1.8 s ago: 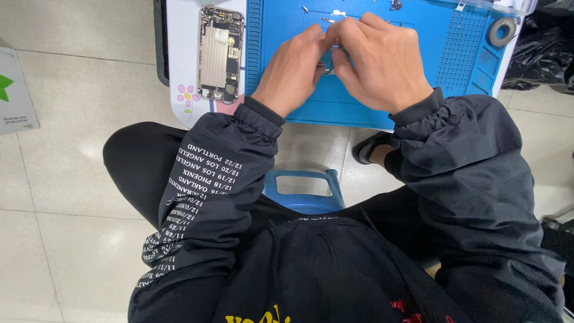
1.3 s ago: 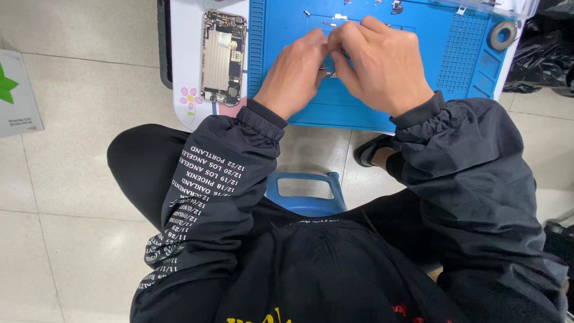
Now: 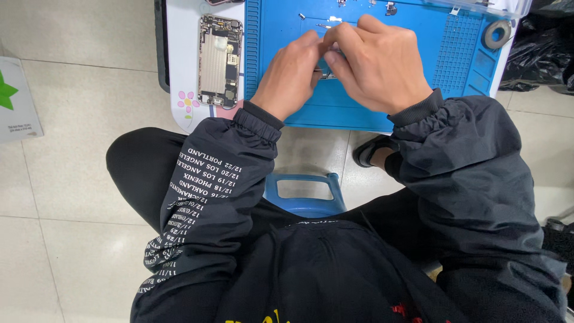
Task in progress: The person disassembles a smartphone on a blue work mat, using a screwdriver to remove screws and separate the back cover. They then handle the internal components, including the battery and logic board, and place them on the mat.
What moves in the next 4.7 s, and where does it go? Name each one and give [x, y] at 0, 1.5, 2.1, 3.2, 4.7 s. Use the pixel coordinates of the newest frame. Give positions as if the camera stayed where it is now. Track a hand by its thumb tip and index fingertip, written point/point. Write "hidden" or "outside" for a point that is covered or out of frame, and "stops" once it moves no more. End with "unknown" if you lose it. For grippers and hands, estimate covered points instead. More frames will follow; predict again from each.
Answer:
left hand: [313, 69]/[320, 54] [313, 68]/[325, 53] [312, 65]/[325, 53] [312, 68]/[318, 61] [318, 73]/[315, 73]

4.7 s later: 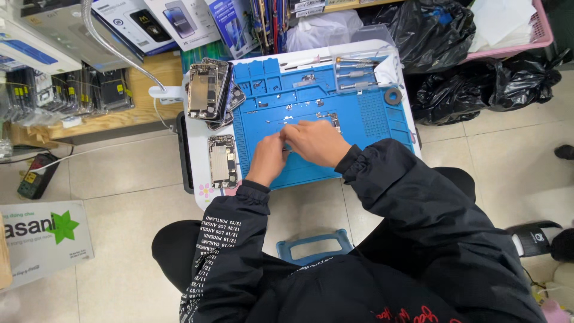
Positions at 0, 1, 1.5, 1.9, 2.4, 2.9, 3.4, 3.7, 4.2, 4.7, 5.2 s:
left hand: [286, 150]/[284, 150] [285, 150]/[288, 142] [282, 151]/[285, 142] [277, 151]/[280, 139] [264, 150]/[272, 145] [275, 149]/[276, 136] [272, 149]/[273, 144] [265, 148]/[272, 145] [267, 149]/[273, 142] [269, 151]/[274, 142] [272, 149]/[273, 144]
right hand: [289, 137]/[287, 133] [287, 137]/[286, 135] [288, 139]/[287, 136] [283, 136]/[288, 133] [280, 137]/[284, 133] [281, 133]/[279, 131] [283, 135]/[279, 123] [283, 134]/[285, 132] stops

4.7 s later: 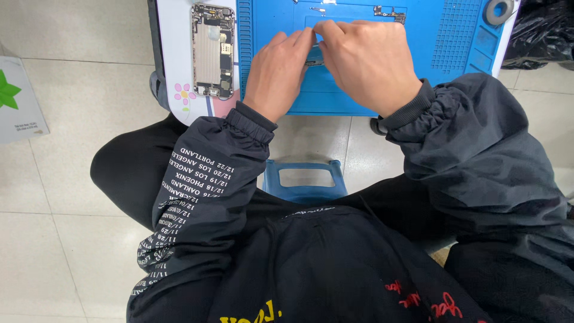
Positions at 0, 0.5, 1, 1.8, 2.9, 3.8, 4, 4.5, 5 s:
silver phone back housing: [323, 55] [325, 53] [336, 50] [342, 34] [352, 49] [358, 55] [357, 63] [356, 74] [359, 73]
blue precision screwdriver: hidden hidden hidden [447, 51] [367, 87] [362, 95] [353, 102] [345, 107] [346, 100]
left hand: [294, 61]/[307, 46] [299, 59]/[304, 51] [301, 56]/[303, 52] [318, 54]/[313, 31] [329, 74]/[332, 37] [325, 60]/[339, 31] [326, 61]/[339, 37] [329, 69]/[344, 47] [329, 68]/[339, 36]
right hand: [322, 36]/[326, 33] [321, 37]/[330, 38] [352, 39]/[352, 27] [462, 28]/[434, 44] [349, 74]/[346, 77] [341, 84]/[343, 84] [337, 88]/[336, 93] [355, 102]/[332, 103] [338, 91]/[333, 98]

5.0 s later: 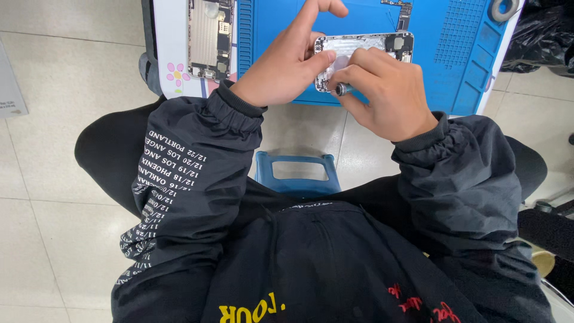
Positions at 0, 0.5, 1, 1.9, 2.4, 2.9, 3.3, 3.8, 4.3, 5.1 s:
silver phone back housing: [364, 60] [396, 40] [402, 36] [390, 37] [387, 39] [385, 39] [378, 43] [363, 51] [363, 50] [379, 36]
blue precision screwdriver: [348, 89] [375, 67] [387, 65] [388, 68] [389, 67] [389, 65] [391, 66] [390, 68] [389, 64] [389, 62]
left hand: [333, 52]/[346, 17] [354, 62]/[362, 35] [361, 63]/[376, 42] [364, 68]/[382, 30] [365, 65]/[380, 30] [365, 64]/[381, 28] [360, 66]/[379, 25] [356, 68]/[372, 32] [357, 67]/[372, 32] [361, 67]/[374, 21]
right hand: [341, 79]/[335, 86] [363, 57]/[361, 59] [367, 55]/[368, 58] [360, 60]/[368, 62] [358, 62]/[367, 61] [358, 61]/[366, 60] [355, 63]/[366, 62] [353, 69]/[362, 68] [352, 68]/[362, 69] [355, 64]/[361, 57]

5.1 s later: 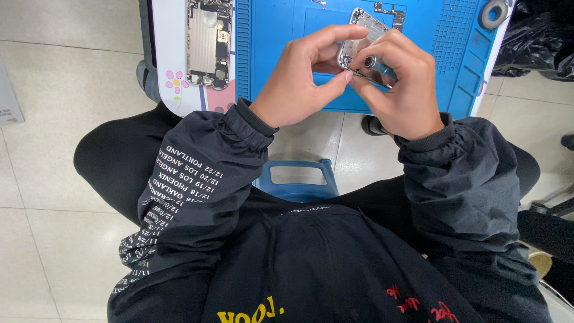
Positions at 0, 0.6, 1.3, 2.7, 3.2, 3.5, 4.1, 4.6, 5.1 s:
silver phone back housing: [371, 45] [374, 41] [379, 41] [340, 54] [346, 54] [346, 55] [346, 57] [352, 55] [351, 55]
blue precision screwdriver: [382, 69] [373, 72] [373, 75] [376, 59] [454, 31] [447, 27] [457, 1] [448, 2] [452, 11]
left hand: [355, 74]/[366, 30] [347, 63]/[359, 29] [342, 52]/[360, 34] [321, 57]/[334, 46] [328, 56]/[337, 47] [327, 56]/[336, 49] [333, 60]/[337, 49] [333, 60]/[340, 49] [338, 58]/[342, 44]
right hand: [349, 71]/[355, 65] [357, 65]/[350, 61] [343, 69]/[350, 62] [359, 51]/[361, 37] [448, 20]/[450, 2] [445, 21]/outside [446, 8]/outside [446, 6]/[448, 8] [444, 12]/[447, 2]

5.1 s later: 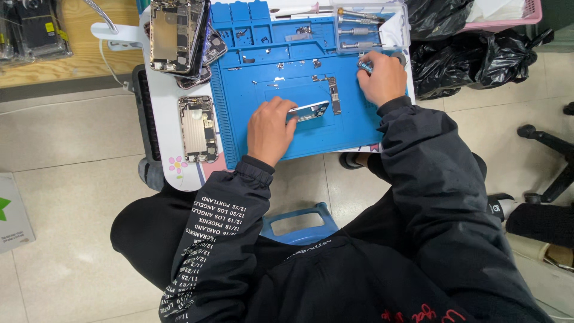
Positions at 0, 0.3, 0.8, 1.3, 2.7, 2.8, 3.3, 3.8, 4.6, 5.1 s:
blue precision screwdriver: [367, 67] [370, 63] [361, 67] [361, 62] [314, 105] [314, 105] [315, 105] [314, 109] [305, 128] [376, 94]
left hand: [295, 116]/[295, 107] [295, 116]/[294, 107] [298, 120]/[296, 109] [297, 104]/[295, 118] [306, 110]/[306, 103] [305, 109]/[306, 102] [305, 110]/[306, 103] [301, 109]/[304, 104] [299, 106]/[306, 101] [304, 105]/[307, 103]
right hand: [362, 69]/[361, 63] [362, 62]/[361, 61] [359, 69]/[362, 64] [359, 63]/[356, 60] [309, 106]/[311, 108] [310, 105]/[311, 108] [310, 106]/[312, 107] [310, 108]/[308, 105] [303, 126]/[304, 108] [367, 70]/[339, 69]

